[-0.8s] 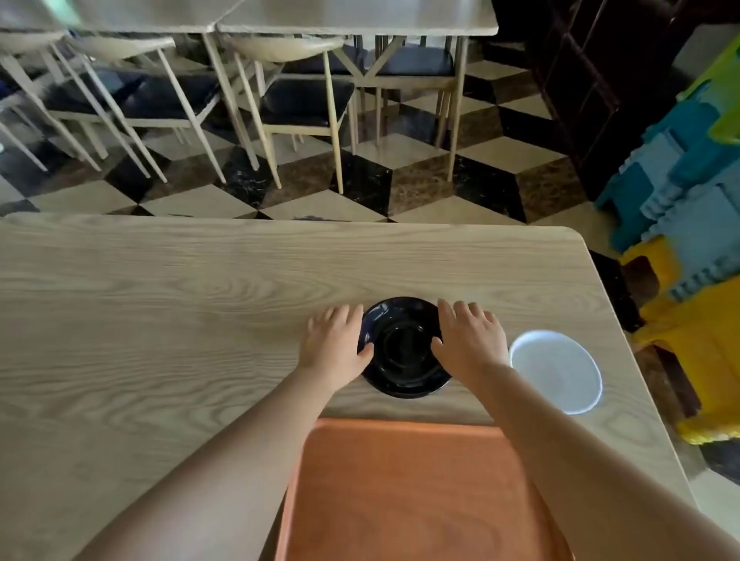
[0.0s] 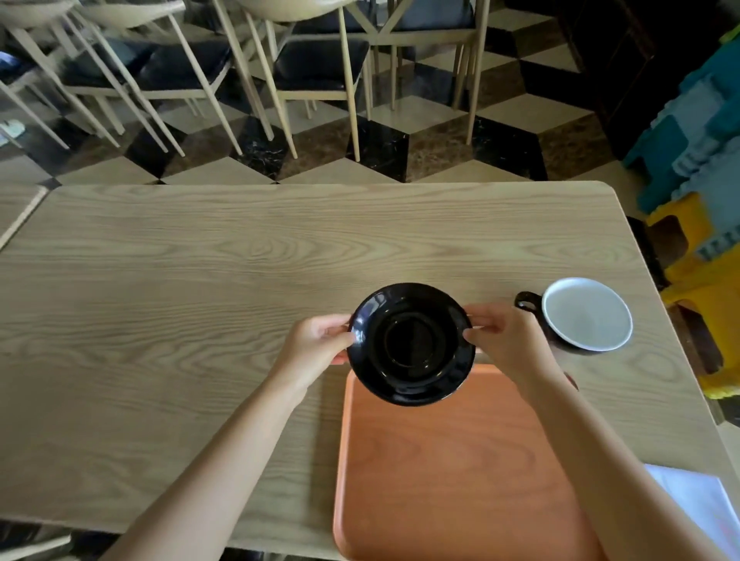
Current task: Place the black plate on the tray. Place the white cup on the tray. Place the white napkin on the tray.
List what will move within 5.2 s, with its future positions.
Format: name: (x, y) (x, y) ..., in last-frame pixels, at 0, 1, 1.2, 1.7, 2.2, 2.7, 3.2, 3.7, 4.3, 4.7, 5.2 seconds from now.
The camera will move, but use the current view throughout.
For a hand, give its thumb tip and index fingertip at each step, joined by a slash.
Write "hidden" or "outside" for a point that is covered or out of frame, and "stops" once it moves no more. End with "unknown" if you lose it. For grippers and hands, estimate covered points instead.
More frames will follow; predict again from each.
black plate: (412, 344) (398, 422) (399, 422) (408, 424) stops
white cup with black outside: (585, 316) (585, 316) (585, 316) (585, 316) (585, 316) (577, 320) (551, 374) (549, 391) stops
folded white napkin: (700, 509) (700, 509) (700, 509) (700, 509) (700, 509) (700, 509) (700, 509) (700, 509) (700, 509) (700, 509) (710, 545)
left hand: (356, 335)/(365, 315) (341, 415)/(353, 383) (338, 412)/(356, 387) (384, 371)/(381, 354) (540, 336)/(555, 285) (546, 345)/(543, 308) (519, 413)/(515, 376) (524, 427)/(510, 397) (524, 424)/(511, 389) outside outside
right hand: (468, 339)/(450, 316) (457, 414)/(441, 395) (458, 410)/(441, 392) (502, 390)/(497, 369) (581, 360)/(603, 306) (587, 365)/(606, 321) (579, 435)/(584, 370) (572, 449)/(577, 382) (585, 456)/(589, 394) (697, 550)/(719, 505) (738, 524)/(731, 529)

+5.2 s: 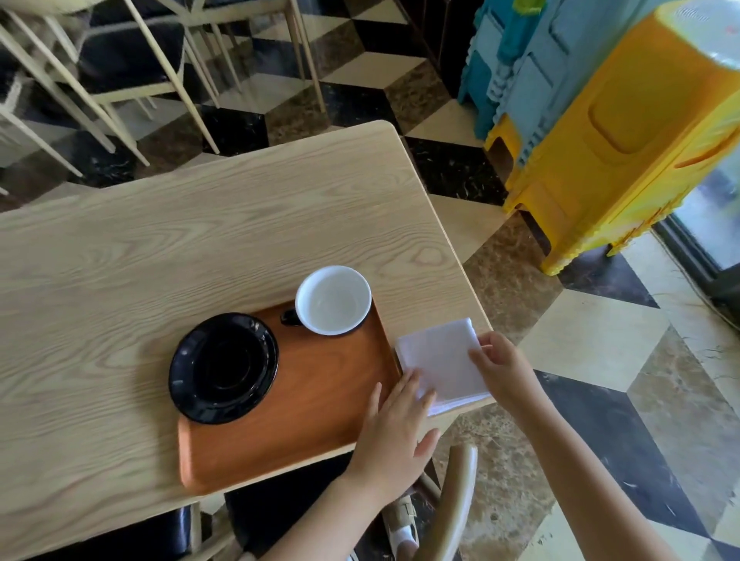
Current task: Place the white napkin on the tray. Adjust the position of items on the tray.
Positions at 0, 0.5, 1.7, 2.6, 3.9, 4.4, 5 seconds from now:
black plate: (223, 367) (223, 367) (223, 367) (214, 376) (200, 388) stops
white cup with black outside: (333, 301) (333, 301) (333, 301) (333, 301) (333, 301) (333, 302) (326, 315)
folded white napkin: (443, 364) (403, 377) (347, 395) stops
left hand: (435, 428)/(434, 393) (382, 407)/(349, 366) (328, 432)/(327, 395) (222, 466)/(220, 426) (317, 315)/(294, 273) (297, 309)/(300, 294) (290, 323)/(290, 302)
right hand: (469, 345)/(467, 350) (432, 360)/(434, 342) (376, 399)/(371, 378) (281, 421)/(268, 392) (362, 304)/(369, 272) (373, 297)/(360, 273) (362, 308)/(346, 282)

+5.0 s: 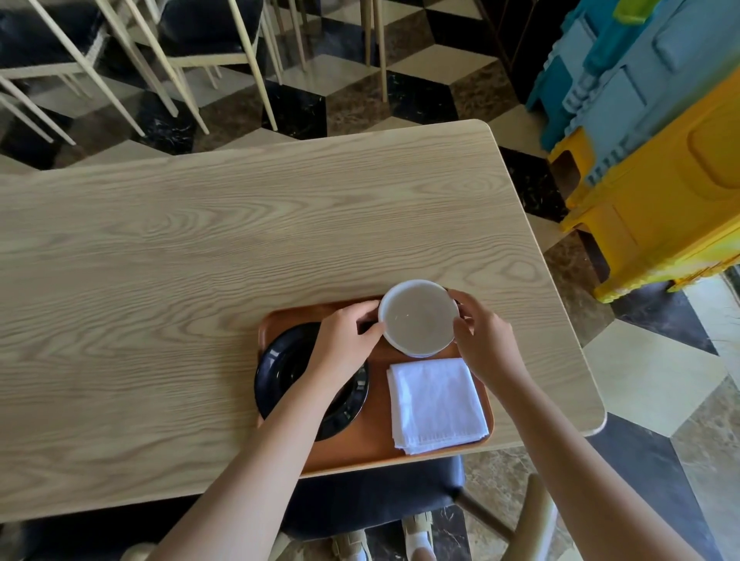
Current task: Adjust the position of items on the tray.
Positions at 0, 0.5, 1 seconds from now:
folded white napkin: (436, 404) (433, 401) (416, 403)
left hand: (383, 321)/(382, 299) (436, 434)/(437, 400) (410, 444)/(413, 401)
right hand: (459, 317)/(445, 287) (462, 412)/(452, 382) (443, 413)/(439, 387)

